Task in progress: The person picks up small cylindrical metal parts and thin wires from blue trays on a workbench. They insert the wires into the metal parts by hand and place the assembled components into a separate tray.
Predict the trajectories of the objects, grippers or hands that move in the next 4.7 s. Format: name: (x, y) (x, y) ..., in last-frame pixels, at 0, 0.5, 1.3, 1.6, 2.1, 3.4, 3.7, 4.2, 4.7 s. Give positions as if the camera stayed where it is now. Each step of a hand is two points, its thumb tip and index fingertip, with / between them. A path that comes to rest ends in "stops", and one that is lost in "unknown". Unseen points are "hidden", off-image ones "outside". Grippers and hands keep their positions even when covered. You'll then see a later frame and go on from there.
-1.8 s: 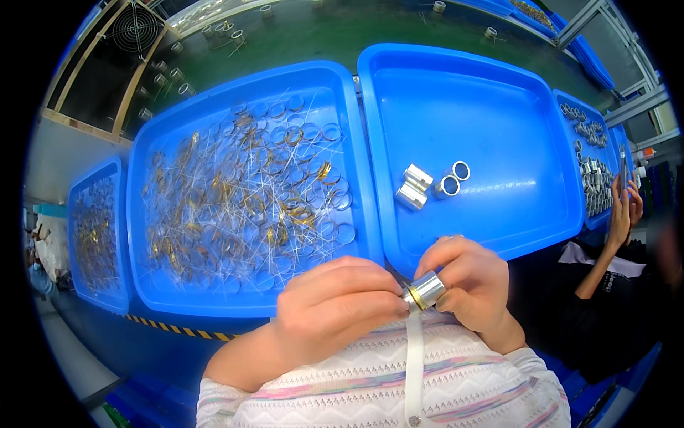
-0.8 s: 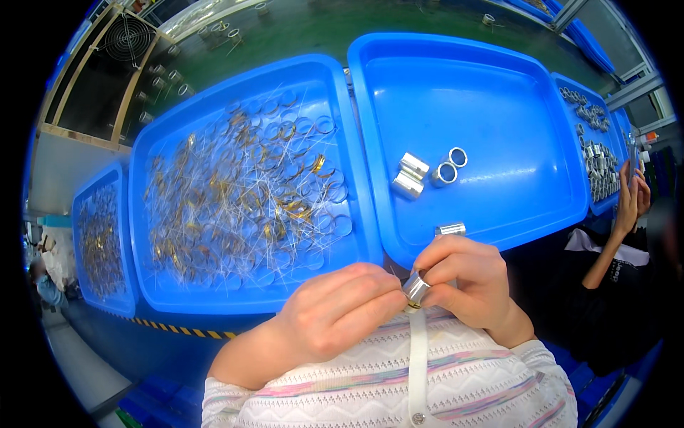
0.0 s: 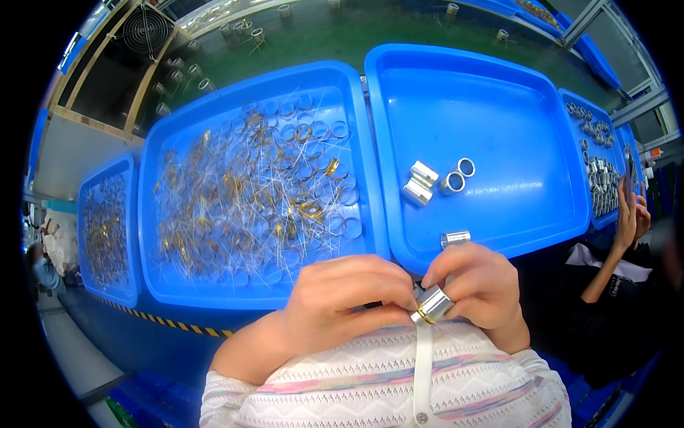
silver metal cylinder sleeve: (435, 303) (439, 309) (436, 288) (433, 296) (427, 300) (424, 297) (433, 276) (431, 278) (423, 279)
gold-banded ring with wire leads: (421, 315) (426, 322) (420, 299) (421, 308) (419, 313) (415, 310) (415, 286) (412, 286) (406, 289)
left hand: (408, 317)/(405, 302) (414, 328)/(412, 305) (407, 308)/(402, 287) (406, 311)/(405, 295) (401, 315)/(404, 299) (403, 311)/(400, 295) (399, 298)/(397, 265) (405, 297)/(398, 267) (400, 291)/(400, 267)
right hand: (442, 318)/(437, 297) (451, 327)/(441, 304) (434, 304)/(438, 283) (436, 308)/(436, 289) (434, 316)/(432, 294) (431, 318)/(429, 292) (435, 297)/(437, 277) (423, 299)/(433, 279) (415, 298)/(421, 279)

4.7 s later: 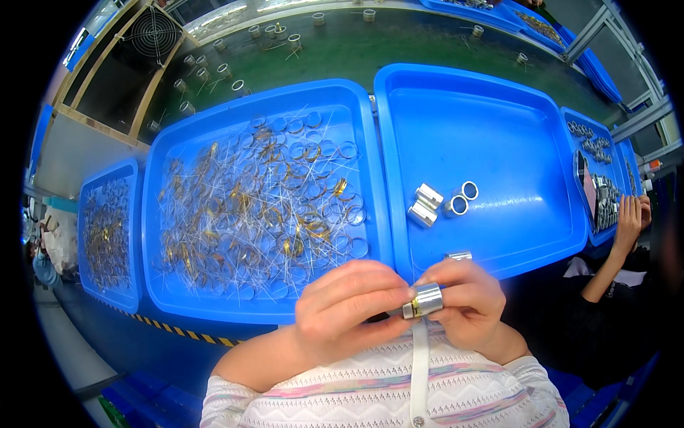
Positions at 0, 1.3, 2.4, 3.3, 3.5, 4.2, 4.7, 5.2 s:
silver metal cylinder sleeve: (429, 300) (427, 305) (452, 226) (539, 238) stops
gold-banded ring with wire leads: (411, 308) (408, 306) (325, 263) (280, 251) (280, 251) hidden hidden hidden
silver metal cylinder sleeve: (294, 43) (294, 43) (294, 43) (294, 43) (305, 35) (401, 286) (457, 290) (450, 284)
gold-banded ring with wire leads: hidden hidden hidden hidden hidden (391, 275) (431, 288) (428, 281)
left hand: (405, 309)/(407, 289) (406, 330)/(407, 286) (319, 280)/(316, 242) (274, 285)/(276, 267) (266, 302)/(263, 290) (377, 285)/(376, 244) (423, 298)/(416, 265) (421, 300)/(422, 260)
right hand: (420, 317)/(426, 298) (419, 315)/(431, 302) (471, 230)/(478, 219) (336, 48)/(336, 41) (315, 46)/(321, 39) (420, 278)/(415, 259) (442, 302)/(445, 283) (432, 303)/(449, 285)

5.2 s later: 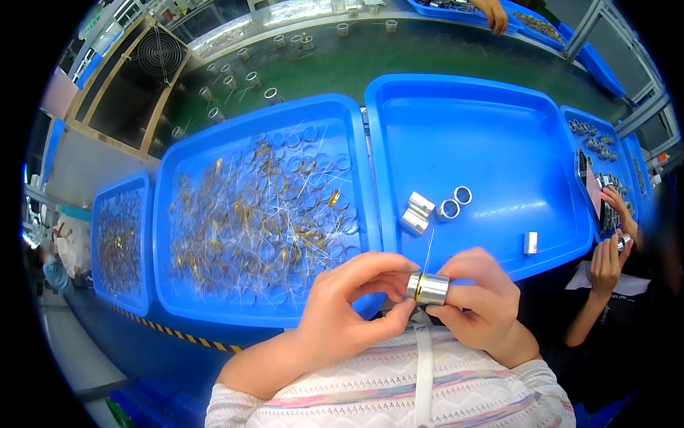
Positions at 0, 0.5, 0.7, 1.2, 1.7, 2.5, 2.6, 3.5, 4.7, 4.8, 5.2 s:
silver metal cylinder sleeve: (433, 289) (418, 295) (419, 292) (413, 290) (413, 285) (423, 286) (426, 282) (424, 293) (443, 257) (451, 244) (401, 260)
gold-banded ring with wire leads: (415, 286) (403, 291) (403, 289) (399, 286) (399, 281) (407, 285) (410, 282) (409, 294) (367, 304) (337, 304) (223, 281)
left hand: (409, 305)/(408, 265) (399, 304)/(399, 275) (397, 305)/(396, 273) (396, 302)/(394, 267) (397, 299)/(395, 265) (399, 306)/(399, 268) (401, 305)/(398, 266) (404, 322)/(407, 272) (364, 329)/(363, 285) (342, 330)/(340, 288) (232, 297)/(214, 268)
right hand: (421, 308)/(435, 290) (415, 310)/(424, 296) (414, 308)/(423, 293) (410, 308)/(418, 291) (409, 304)/(419, 285) (415, 303)/(425, 284) (417, 302)/(428, 280) (416, 309)/(428, 294) (441, 280)/(446, 261) (445, 250)/(451, 235) (431, 194)/(433, 178)

